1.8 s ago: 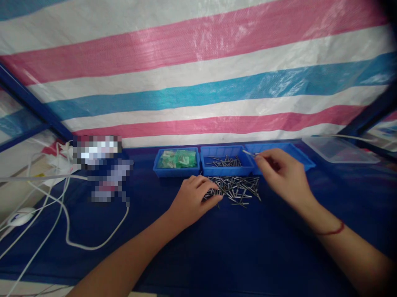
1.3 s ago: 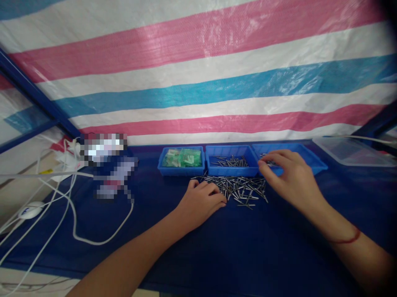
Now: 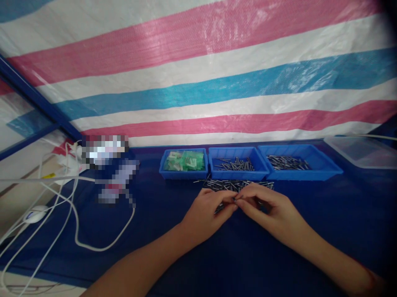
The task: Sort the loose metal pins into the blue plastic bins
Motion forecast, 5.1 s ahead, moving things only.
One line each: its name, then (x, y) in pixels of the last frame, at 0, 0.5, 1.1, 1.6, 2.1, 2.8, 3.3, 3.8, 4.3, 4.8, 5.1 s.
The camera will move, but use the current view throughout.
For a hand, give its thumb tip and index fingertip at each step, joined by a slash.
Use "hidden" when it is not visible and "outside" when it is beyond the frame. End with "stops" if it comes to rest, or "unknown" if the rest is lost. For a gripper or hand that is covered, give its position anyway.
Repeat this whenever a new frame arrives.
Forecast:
thin metal pin: hidden hidden hidden hidden hidden hidden (234, 197) (235, 196) (230, 194) (268, 159) hidden
left hand: (236, 207)/(238, 198) (229, 204)/(230, 202) (236, 221)/(237, 208) (229, 212)/(234, 208) (240, 219)/(235, 207) (223, 194)/(228, 191) (232, 205)/(236, 196) (237, 205)/(238, 203) (231, 198)/(232, 196) (233, 217)/(225, 202) (218, 232)/(213, 206)
right hand: (240, 201)/(238, 204) (242, 201)/(236, 201) (278, 163)/(282, 158) (240, 202)/(234, 197) (241, 207)/(230, 199) (238, 212)/(226, 213) (240, 200)/(236, 199) (241, 199)/(236, 199) (246, 197)/(239, 195) (276, 167)/(271, 168) (272, 182)/(267, 172)

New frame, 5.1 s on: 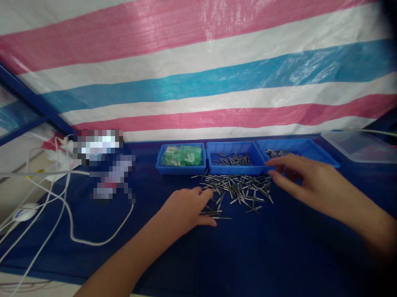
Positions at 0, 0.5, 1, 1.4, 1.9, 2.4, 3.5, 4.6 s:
thin metal pin: hidden hidden hidden hidden (232, 196) (234, 198) (287, 142) hidden
left hand: (216, 226)/(211, 201) (220, 208)/(218, 201) (244, 234)/(228, 206) (233, 213)/(227, 208) (237, 207)/(233, 198) (238, 203)/(237, 203) (232, 226)/(217, 218) (223, 204)/(222, 207)
right hand: (271, 176)/(266, 166) (254, 208)/(240, 201) (243, 200)/(238, 202) (242, 199)/(236, 198) (241, 198)/(234, 195) (239, 199)/(237, 197) (297, 149)/(296, 149) (236, 205)/(229, 206)

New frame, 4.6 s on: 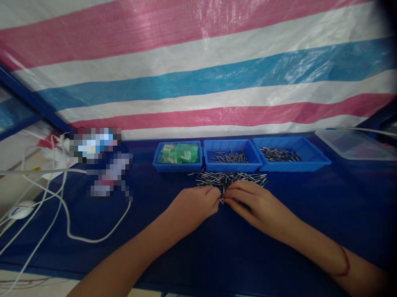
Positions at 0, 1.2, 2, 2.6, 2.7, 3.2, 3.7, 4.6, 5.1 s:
thin metal pin: (223, 198) (230, 187) hidden hidden hidden hidden hidden hidden hidden
thin metal pin: hidden hidden hidden hidden hidden (228, 190) (228, 191) (232, 179) (266, 151)
left hand: (217, 201)/(216, 203) (226, 193)/(229, 189) (226, 204)/(229, 197) (224, 198)/(226, 196) (224, 196)/(225, 194) (225, 195)/(228, 191) (227, 197)/(230, 194) (222, 191)/(223, 189) (223, 203)/(226, 199)
right hand: (230, 202)/(223, 203) (239, 192)/(237, 191) (279, 153)/(277, 148) (235, 193)/(229, 189) (234, 196)/(226, 190) (234, 193)/(229, 193) (233, 194)/(232, 194) (243, 184)/(240, 183) (270, 156)/(270, 154)

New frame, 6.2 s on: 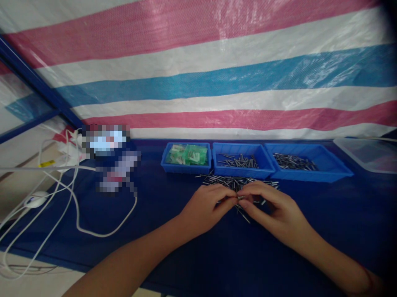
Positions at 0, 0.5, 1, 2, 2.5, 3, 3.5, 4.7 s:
left hand: (239, 202)/(239, 204) (234, 191)/(231, 187) (238, 192)/(236, 192) (237, 219)/(237, 207) (234, 207)/(232, 206) (232, 196)/(232, 196) (235, 197)/(234, 195) (235, 198)/(237, 195)
right hand: (243, 202)/(238, 199) (241, 201)/(239, 198) (240, 200)/(236, 204) (300, 155)/(300, 154) (259, 183)/(256, 179) (244, 195)/(238, 189) (245, 193)/(237, 192) (253, 190)/(252, 192)

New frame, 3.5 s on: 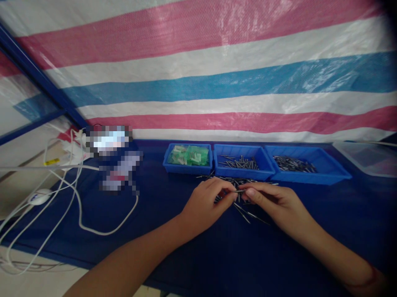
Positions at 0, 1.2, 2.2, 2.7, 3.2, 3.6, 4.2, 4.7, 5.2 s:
thin metal pin: hidden hidden hidden hidden (239, 199) (241, 196) (242, 196) (244, 193) (282, 157)
left hand: (236, 196)/(235, 195) (236, 197)/(238, 194) (244, 222)/(246, 214) (239, 212)/(235, 211) (236, 200)/(236, 202) (241, 199)/(239, 198) (239, 196)/(241, 196) (240, 199)/(240, 196) (239, 211)/(236, 201)
right hand: (246, 193)/(238, 192) (254, 190)/(253, 192) (257, 188)/(253, 188) (247, 199)/(243, 200) (244, 202)/(241, 205) (243, 198)/(236, 195) (241, 203)/(236, 204) (250, 196)/(249, 195) (289, 161)/(288, 153)

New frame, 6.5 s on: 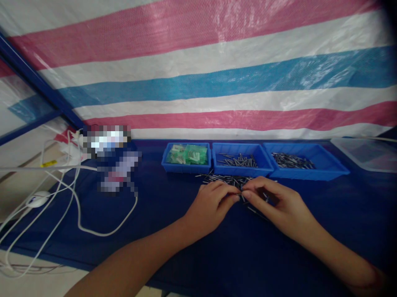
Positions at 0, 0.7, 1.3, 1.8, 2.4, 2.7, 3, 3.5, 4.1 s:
thin metal pin: (241, 193) (234, 192) (278, 153) hidden hidden hidden hidden hidden hidden
thin metal pin: (259, 213) (259, 213) (259, 213) (253, 209) (242, 201) (242, 193) (242, 192) (239, 189) (301, 145)
left hand: (239, 198)/(242, 197) (238, 196)/(235, 194) (233, 204)/(235, 198) (230, 200)/(229, 199) (242, 204)/(241, 202) (239, 198)/(243, 199) (239, 196)/(240, 197) (234, 193)/(238, 189) (232, 196)/(236, 194)
right hand: (245, 194)/(244, 195) (245, 197)/(240, 197) (289, 158)/(290, 157) (259, 214)/(262, 212) (248, 209)/(245, 210) (249, 196)/(244, 192) (249, 196)/(249, 194) (251, 192)/(248, 190) (309, 152)/(308, 155)

